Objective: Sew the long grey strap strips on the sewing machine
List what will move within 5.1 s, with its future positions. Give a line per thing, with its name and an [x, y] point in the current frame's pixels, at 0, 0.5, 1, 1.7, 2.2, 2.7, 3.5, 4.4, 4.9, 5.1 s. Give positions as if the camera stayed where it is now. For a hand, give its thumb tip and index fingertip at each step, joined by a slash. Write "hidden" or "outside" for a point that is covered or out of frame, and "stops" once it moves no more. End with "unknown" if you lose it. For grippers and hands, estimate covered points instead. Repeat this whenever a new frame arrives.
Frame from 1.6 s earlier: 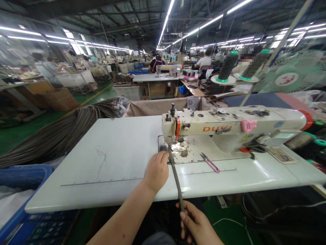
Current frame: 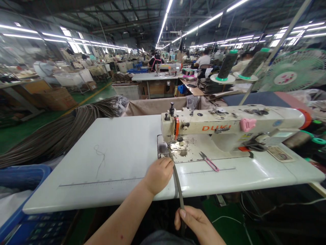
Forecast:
left hand: [173, 167]/[175, 166] [173, 167]/[176, 167] [172, 165]/[176, 162] [171, 163]/[176, 158] [170, 162]/[176, 157] [171, 164]/[175, 160] stops
right hand: [180, 207]/[177, 228] [178, 210]/[176, 231] [177, 211]/[177, 232] [178, 210]/[177, 230] [178, 209]/[177, 229] [179, 208]/[178, 218] [181, 210]/[178, 226] [182, 213]/[181, 228] [180, 205]/[175, 207] [179, 206]/[176, 215]

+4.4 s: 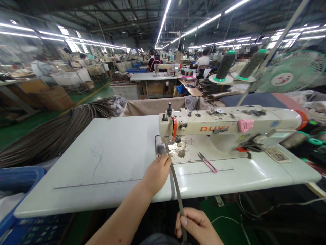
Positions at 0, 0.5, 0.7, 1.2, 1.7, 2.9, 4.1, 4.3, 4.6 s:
right hand: [179, 215]/[178, 230] [177, 208]/[172, 209] [176, 209]/[173, 217] [177, 210]/[174, 223] [178, 209]/[175, 223] [177, 209]/[174, 220] [179, 209]/[176, 226] [178, 214]/[176, 229] [179, 211]/[173, 213]

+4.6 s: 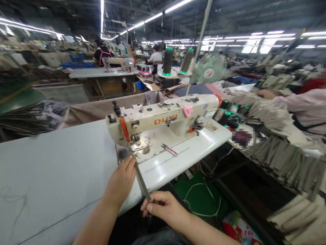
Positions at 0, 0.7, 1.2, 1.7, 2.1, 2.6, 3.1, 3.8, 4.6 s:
right hand: [145, 207]/[142, 211] [149, 207]/[146, 217] [147, 204]/[147, 219] [147, 207]/[148, 224] [143, 206]/[141, 206] [145, 208]/[146, 222] [146, 206]/[147, 221] [146, 210]/[148, 227] [145, 209]/[145, 219]

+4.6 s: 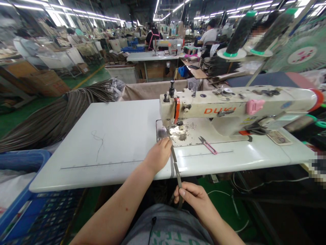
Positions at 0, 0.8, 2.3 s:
right hand: [178, 188]/[176, 196] [184, 180]/[180, 178] [180, 186]/[178, 204]

